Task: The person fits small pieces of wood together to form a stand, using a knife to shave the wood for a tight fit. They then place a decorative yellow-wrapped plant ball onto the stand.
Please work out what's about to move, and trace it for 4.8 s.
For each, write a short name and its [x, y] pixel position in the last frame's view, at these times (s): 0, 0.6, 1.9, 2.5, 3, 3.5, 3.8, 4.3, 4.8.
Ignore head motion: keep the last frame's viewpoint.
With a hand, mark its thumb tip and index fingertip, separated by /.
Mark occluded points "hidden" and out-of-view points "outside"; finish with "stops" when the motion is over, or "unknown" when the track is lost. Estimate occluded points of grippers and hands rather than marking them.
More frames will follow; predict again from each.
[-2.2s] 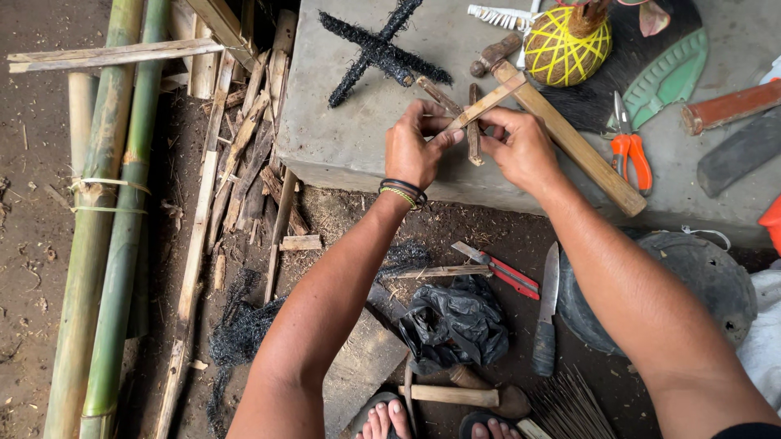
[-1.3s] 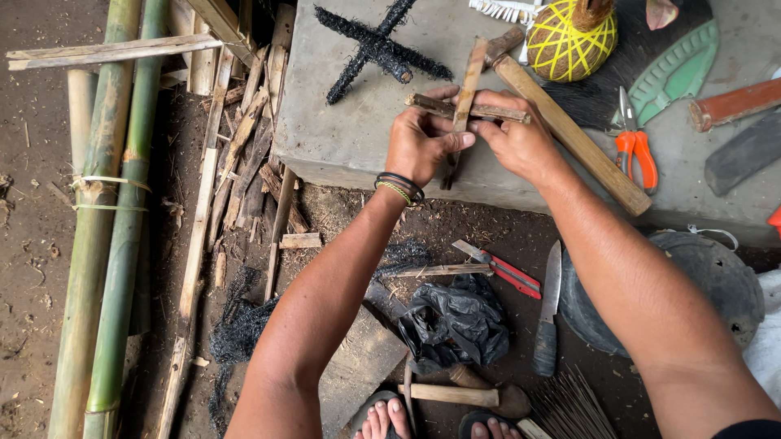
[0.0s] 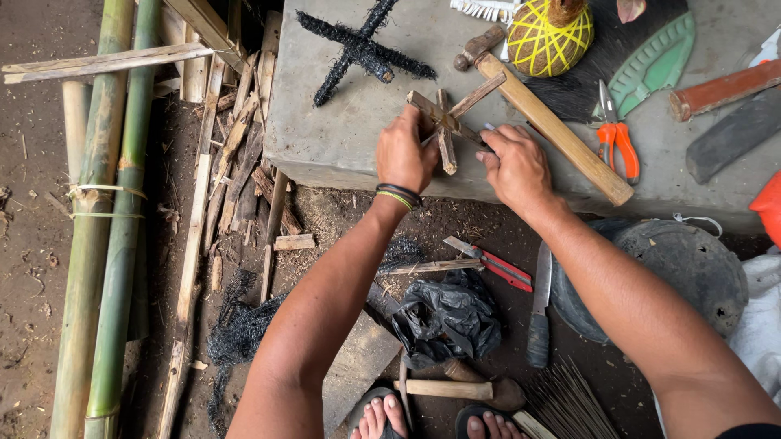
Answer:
left hand: [435, 136]/[425, 123] [451, 141]/[441, 123] [472, 116]/[460, 112] [479, 122]/[464, 108] [473, 128]/[460, 115] [473, 129]/[456, 112] [472, 127]/[455, 106] [473, 124]/[460, 107] [470, 127]/[456, 112]
right hand: [482, 153]/[482, 133] [493, 153]/[489, 132] [492, 147]/[492, 126] [490, 147]/[489, 127] [488, 147]/[487, 126] [490, 148]/[489, 127] [490, 149]/[489, 129] [572, 63]/[621, 26] [535, 76]/[600, 9]

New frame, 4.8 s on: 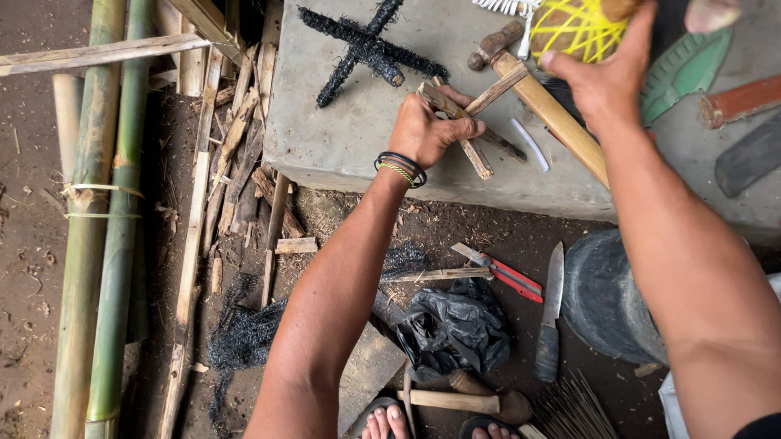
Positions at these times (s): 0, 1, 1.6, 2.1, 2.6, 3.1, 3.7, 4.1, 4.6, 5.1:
bunch of small crossed wooden sticks: [463, 116] [466, 120] [442, 100] [442, 102] [471, 125] [472, 124] [467, 127] [465, 146] [377, 399] outside
yellow-wrapped plant ball: [578, 27] [533, 100] [506, 117] [507, 119] [641, 25] [612, 35] [616, 40] [616, 40] hidden hidden
left hand: [480, 128]/[465, 111] [464, 138]/[472, 114] [471, 149]/[479, 108] [469, 156]/[475, 114] [469, 152]/[481, 113] [462, 113]/[479, 106] [459, 154]/[474, 118] [456, 174]/[469, 131] [376, 425]/[370, 383] outside
right hand: [552, 71]/outside [520, 148]/[599, 50] [496, 175]/[550, 70] [495, 176]/[550, 67] [612, 69]/outside [583, 81]/outside [618, 62]/[681, 23] [484, 178]/[487, 153] [423, 426]/[408, 408] outside

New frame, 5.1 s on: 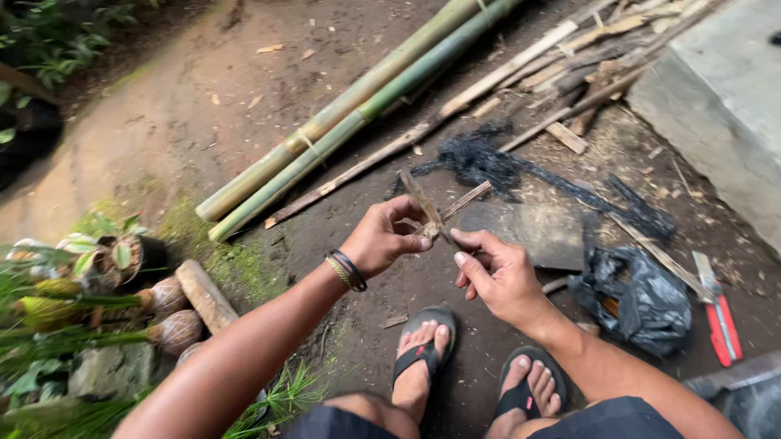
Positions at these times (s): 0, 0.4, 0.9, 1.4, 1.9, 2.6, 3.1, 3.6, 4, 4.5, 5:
bunch of small crossed wooden sticks: [436, 222] [439, 223] [436, 225] [440, 233] [435, 229] [436, 225] [443, 235] [445, 238] [445, 239] [444, 232] [441, 228]
left hand: [430, 245]/[433, 219] [430, 241]/[432, 222] [418, 225]/[421, 212] [434, 240]/[443, 228] [437, 250]/[448, 229] [417, 243]/[431, 215] [426, 244]/[441, 217] [430, 246]/[443, 220] [431, 247]/[445, 222] [434, 241]/[444, 217] [433, 238]/[445, 216]
right hand: [459, 258]/[450, 235] [455, 253]/[447, 233] [499, 228]/[502, 203] [458, 256]/[453, 234] [461, 251]/[457, 228] [463, 250]/[460, 229] [474, 249]/[465, 233] [478, 252]/[469, 242] [477, 251]/[470, 240] [472, 245]/[467, 235] [468, 246]/[463, 230]

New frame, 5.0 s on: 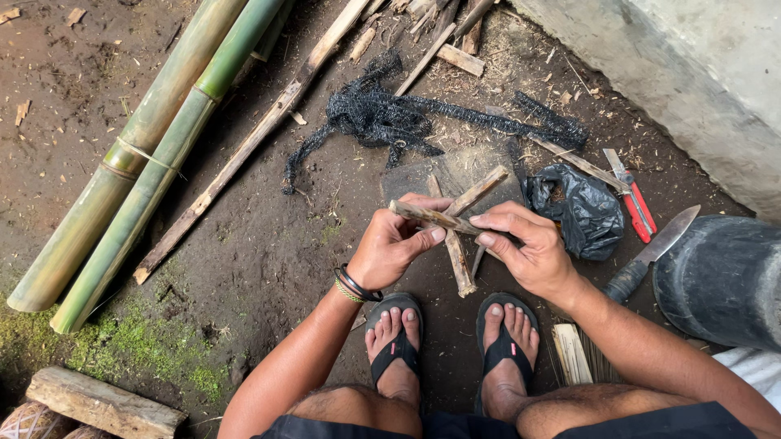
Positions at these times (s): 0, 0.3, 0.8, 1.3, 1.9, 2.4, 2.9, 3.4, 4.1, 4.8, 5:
bunch of small crossed wooden sticks: [449, 221] [451, 224] [452, 232] [442, 233] [436, 235] [437, 239] [436, 244] [434, 248] [433, 252] [445, 251] [446, 251]
left hand: [443, 234]/[451, 206] [445, 240]/[454, 209] [447, 269]/[460, 210] [453, 249]/[451, 216] [444, 246]/[444, 221] [435, 264]/[442, 223] [445, 287]/[442, 225] [445, 285]/[454, 222] [453, 292]/[455, 228] [445, 278]/[461, 223] [448, 272]/[460, 221]
right hand: [482, 238]/[476, 221] [480, 239]/[477, 223] [481, 242]/[478, 231] [476, 247]/[469, 233] [471, 255]/[463, 241] [472, 257]/[465, 242] [469, 263]/[464, 248] [466, 264]/[459, 251] [465, 264]/[458, 253] [470, 248]/[474, 231] [467, 254]/[467, 218]

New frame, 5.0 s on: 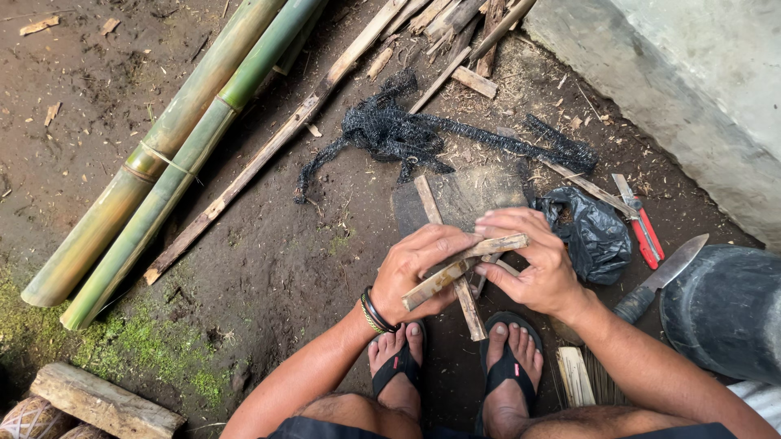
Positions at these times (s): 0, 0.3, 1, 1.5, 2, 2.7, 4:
bunch of small crossed wooden sticks: [458, 265] [450, 250] [450, 256] [449, 256] [447, 252] [449, 250] [456, 239]
left hand: [458, 285]/[473, 236] [453, 276]/[458, 224] [468, 287]/[468, 227] [464, 285]/[465, 231] [462, 283]/[466, 230] [454, 283]/[464, 224] [454, 262]/[453, 232]
right hand: [478, 268]/[480, 233] [492, 273]/[509, 211] [483, 261]/[477, 247] [483, 263]/[478, 248] [478, 262]/[474, 249] [477, 260]/[472, 245] [482, 252]/[478, 240]

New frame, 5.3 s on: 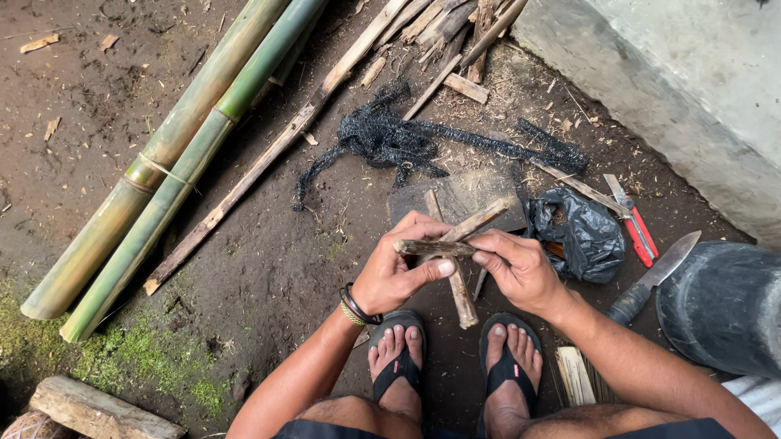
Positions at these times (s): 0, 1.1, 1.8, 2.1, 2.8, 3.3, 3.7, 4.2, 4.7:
left hand: [452, 270]/[455, 235] [449, 269]/[452, 229] [447, 251]/[448, 219] [448, 261]/[451, 228] [440, 258]/[449, 217] [445, 262]/[453, 226] [443, 263]/[450, 225] [438, 259]/[442, 228] [434, 263]/[449, 225]
right hand: [475, 254]/[469, 242] [474, 247]/[466, 233] [470, 234]/[465, 223] [473, 241]/[469, 231] [472, 251]/[476, 240] [472, 255]/[480, 246] [470, 259]/[475, 247] [465, 256]/[466, 242] [472, 252]/[475, 237]

